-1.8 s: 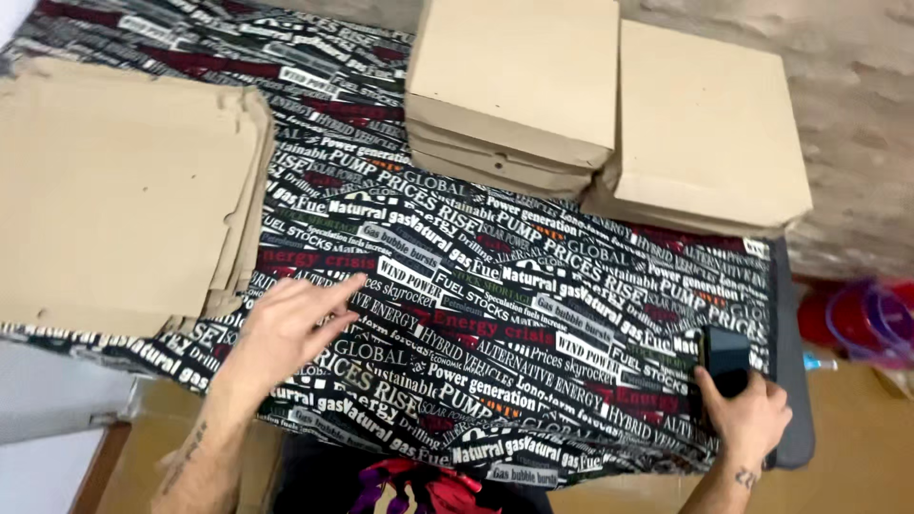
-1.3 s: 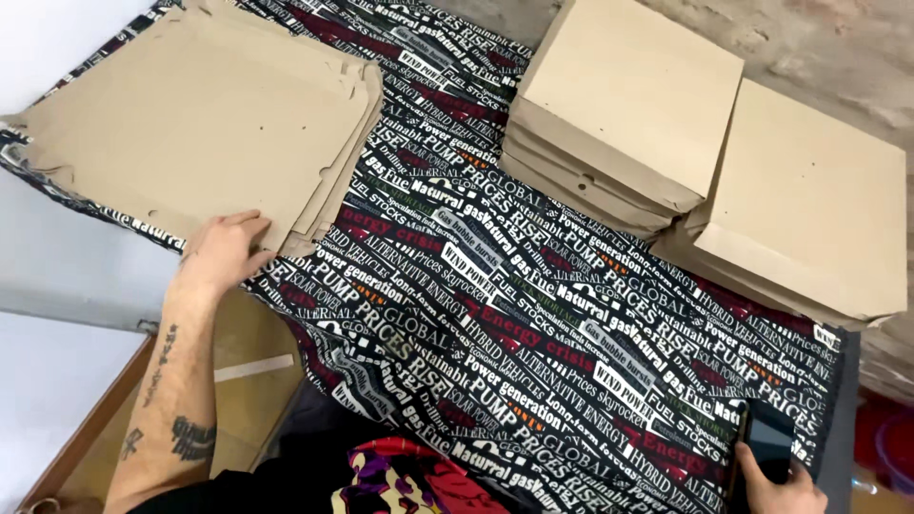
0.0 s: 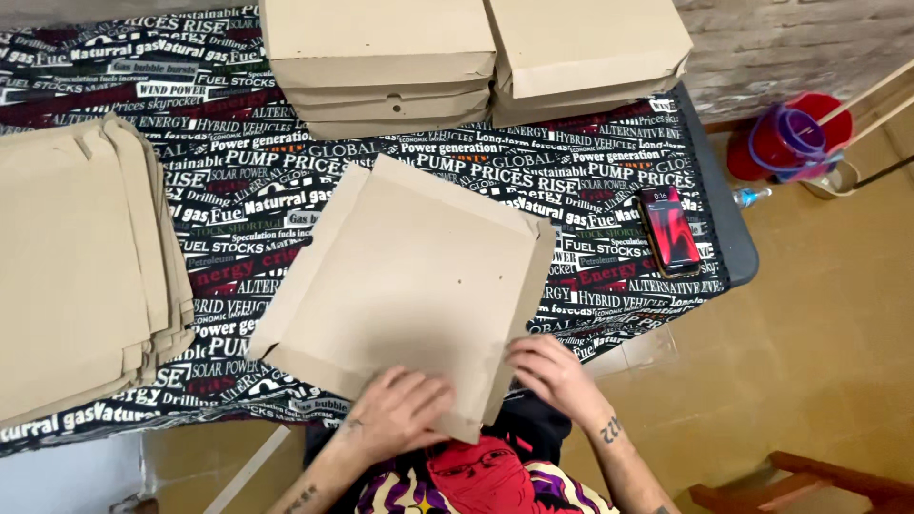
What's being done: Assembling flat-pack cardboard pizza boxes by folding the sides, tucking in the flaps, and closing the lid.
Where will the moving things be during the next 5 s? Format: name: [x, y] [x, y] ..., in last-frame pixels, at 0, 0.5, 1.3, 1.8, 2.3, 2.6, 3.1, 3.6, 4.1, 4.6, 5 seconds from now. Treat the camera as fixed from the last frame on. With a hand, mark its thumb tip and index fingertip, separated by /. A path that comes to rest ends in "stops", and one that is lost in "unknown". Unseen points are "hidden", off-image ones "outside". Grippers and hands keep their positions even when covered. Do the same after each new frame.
cardboard pizza box lid with vent holes: [411, 297] [454, 247] [464, 244] [475, 243] [461, 296] [453, 308] [446, 306] [460, 272] [546, 221] stops
cardboard pizza box base: [60, 268] [60, 268] [60, 268] [60, 268] [60, 268] [60, 268] [60, 268] [60, 268] [60, 268] outside outside
left hand: [454, 441]/[452, 390] [340, 358]/[346, 342] [371, 352]/[371, 352] [398, 352]/[397, 332] [336, 390]/[342, 382] [328, 407]/[337, 399] [327, 404]/[333, 397] [363, 370]/[365, 365] [438, 309]/[432, 275] [156, 312]/[117, 322] [114, 328]/[125, 334]
right hand: [512, 374]/[508, 362] [495, 343]/[491, 313] [468, 347]/[453, 341] [462, 354]/[453, 347] [579, 226]/[587, 221] [570, 228]/[565, 211] [555, 228]/[543, 215] [581, 191]/[584, 174] [487, 325]/[488, 291] [426, 361]/[420, 341] [419, 367]/[411, 346]

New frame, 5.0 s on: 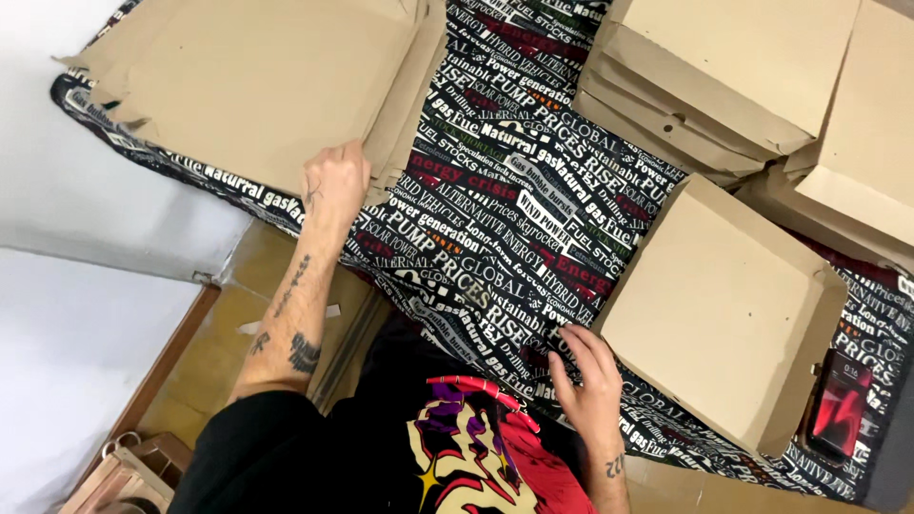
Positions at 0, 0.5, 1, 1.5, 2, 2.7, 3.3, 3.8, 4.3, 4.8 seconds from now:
cardboard pizza box lid with vent holes: [718, 311] [718, 311] [718, 311] [718, 311] [718, 311] [718, 311] [718, 311] [718, 311] [722, 308] [739, 323]
cardboard pizza box base: [250, 64] [578, 209] [576, 218] [566, 207] [513, 177] [504, 174] [526, 179] [555, 175] [561, 179] [565, 198]
left hand: [351, 155]/[355, 164] [481, 340]/[491, 331] [477, 353]/[490, 348] [481, 330]/[497, 326] [487, 241]/[512, 234] [385, 210]/[389, 204] [410, 217]/[416, 208] [409, 243]/[416, 202] [412, 245]/[416, 232] [390, 243]/[394, 242]
right hand: [555, 354]/[560, 332] [656, 259]/[663, 255] [655, 272]/[646, 251] [655, 256]/[650, 242] [530, 312]/[550, 278] [526, 303]/[514, 285] [528, 302]/[513, 289] [543, 326]/[545, 303] [718, 409]/[669, 405] [763, 447]/[734, 428]

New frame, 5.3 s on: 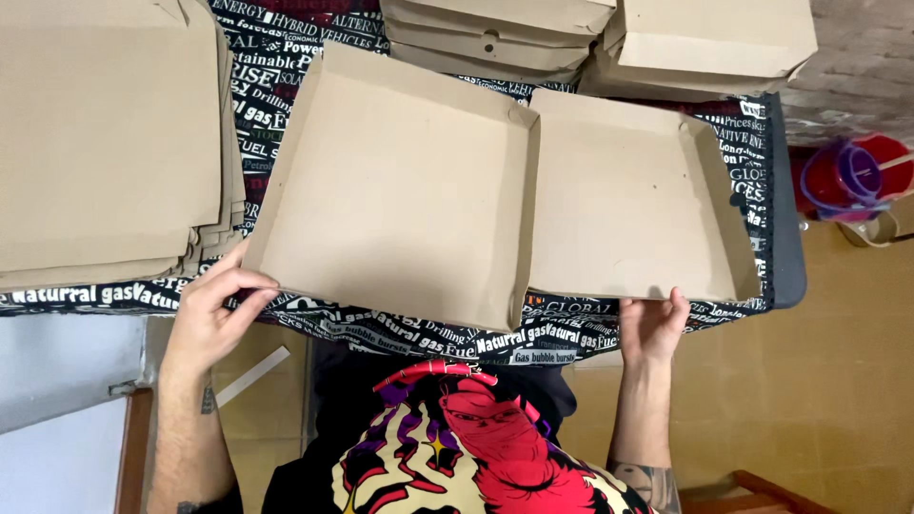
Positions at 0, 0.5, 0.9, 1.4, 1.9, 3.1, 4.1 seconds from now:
cardboard pizza box lid with vent holes: [636, 197] [689, 173] [584, 149] [480, 192] [486, 202] [477, 201] [473, 206]
cardboard pizza box base: [400, 193] [446, 176] [465, 185] [477, 196] hidden hidden hidden
left hand: [270, 292]/[273, 291] [354, 289]/[355, 290] [386, 298]/[383, 299] [392, 289]/[379, 261] [395, 326]/[363, 241] [423, 71]/[413, 83] [404, 87]/[401, 88]
right hand: [676, 288]/[660, 262] [684, 289]/[733, 285] [564, 266]/[588, 247] [434, 292]/[420, 256] [421, 321]/[410, 271] [536, 311]/[593, 262] [537, 315]/[593, 269]

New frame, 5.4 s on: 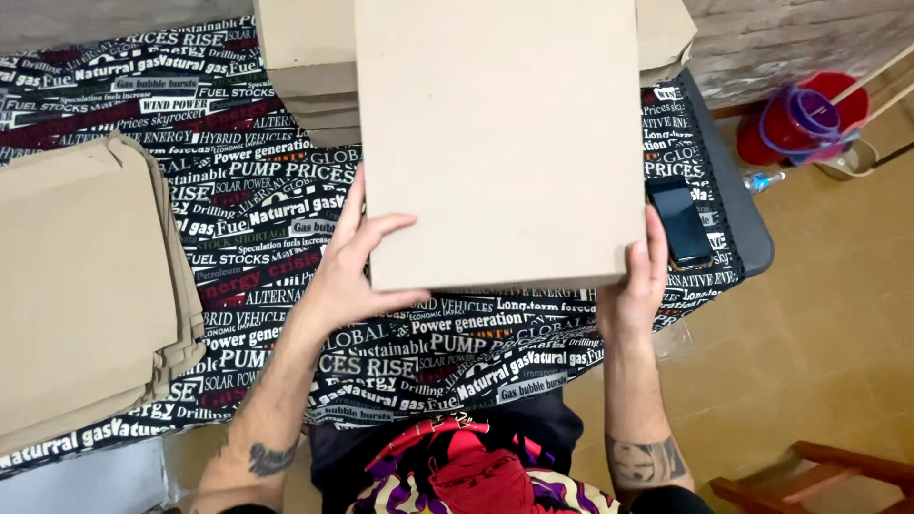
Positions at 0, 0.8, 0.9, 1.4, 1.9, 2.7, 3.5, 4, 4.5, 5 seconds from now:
cardboard pizza box lid with vent holes: [500, 136] outside outside outside outside outside outside outside outside outside
left hand: [425, 303]/[410, 219] [524, 66]/[508, 10] [520, 63]/[501, 7] [521, 54]/[502, 1] [549, 44]/outside [548, 44]/outside outside outside outside outside
right hand: [643, 242]/[654, 209] [682, 87]/[700, 46] [689, 82]/[698, 46] [687, 72]/[699, 48] [681, 41]/[712, 12] [610, 130]/[632, 101] [578, 175]/[607, 138] [530, 64]/[566, 17] [550, 49]/[569, 15] [553, 48]/[570, 12]

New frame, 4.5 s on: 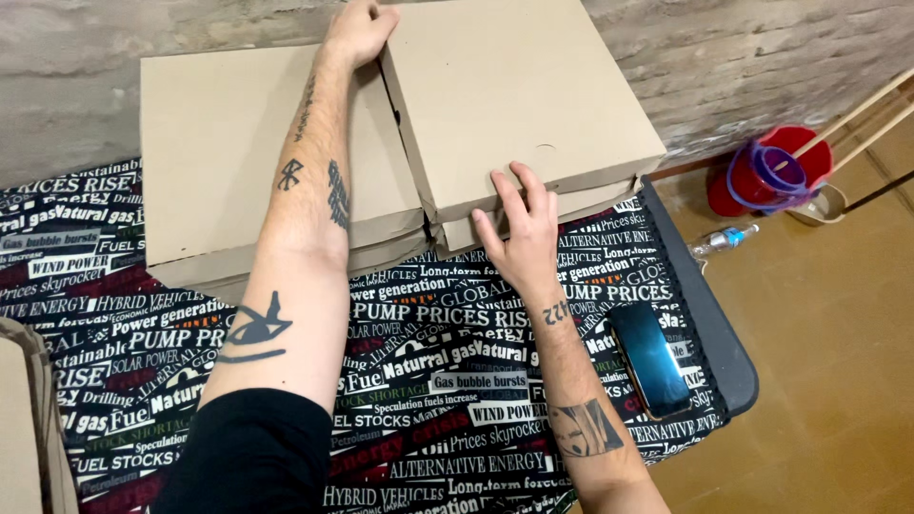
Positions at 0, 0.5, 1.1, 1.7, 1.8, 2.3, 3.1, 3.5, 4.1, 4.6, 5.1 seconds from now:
cardboard pizza box lid with vent holes: [517, 100] [526, 100] [481, 174] stops
plain cardboard pizza box blank: [17, 421] [17, 421] [17, 421] [17, 421] [17, 421] outside outside outside [395, 489] [410, 445] outside
black smartphone: [648, 358] [648, 358] [645, 358] [632, 357] [630, 362] [638, 386] stops
left hand: [396, 11]/[381, 36] [422, 67]/[403, 35] [204, 447]/[176, 413] outside outside outside outside outside outside outside outside
right hand: [478, 211]/[494, 176] [482, 208]/[496, 172] [625, 380]/[673, 349] [616, 381]/[664, 350] [613, 389]/[665, 356] [538, 465]/[546, 447] [550, 460]/[544, 445] [522, 482]/[528, 466] outside outside outside

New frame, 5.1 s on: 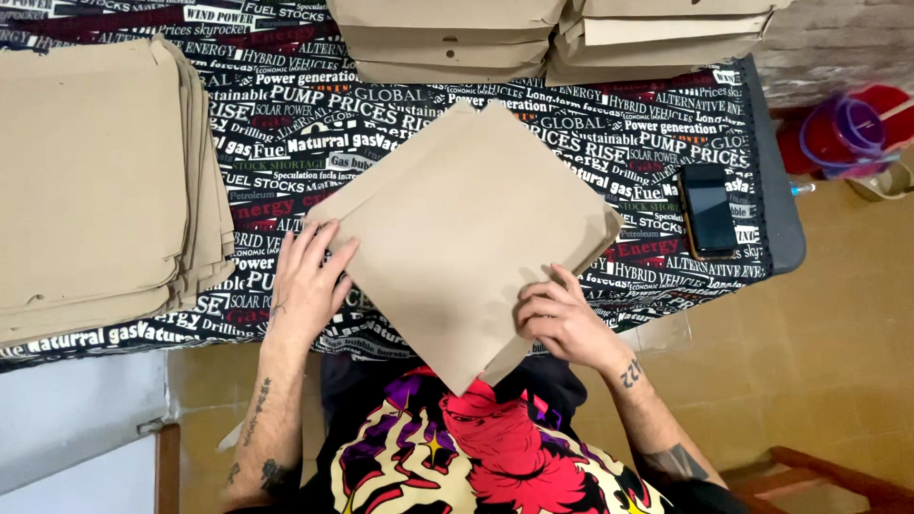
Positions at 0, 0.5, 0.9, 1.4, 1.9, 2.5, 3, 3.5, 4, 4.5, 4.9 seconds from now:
plain cardboard pizza box blank: [464, 240] [479, 195] [491, 187] [502, 181] [478, 206] [469, 272] [455, 271] [473, 200] [522, 184] stops
left hand: [349, 275]/[353, 243] [414, 299]/[411, 294] [385, 305]/[384, 297] [433, 291]/[432, 289] [394, 309]/[393, 305] [342, 353]/[346, 351] [343, 355]/[347, 352] [395, 306]/[395, 303] [233, 236]/[228, 229] [167, 242]/[164, 241] [158, 233]/[162, 234]
right hand: [523, 327]/[530, 337] [478, 322]/[479, 287] [504, 288]/[488, 277] [500, 289]/[482, 283] [536, 263]/[527, 246] [595, 189]/[591, 176] [577, 177]/[557, 174] [592, 191]/[599, 164] [523, 288]/[514, 278] [499, 302]/[503, 275] [487, 303]/[485, 280]

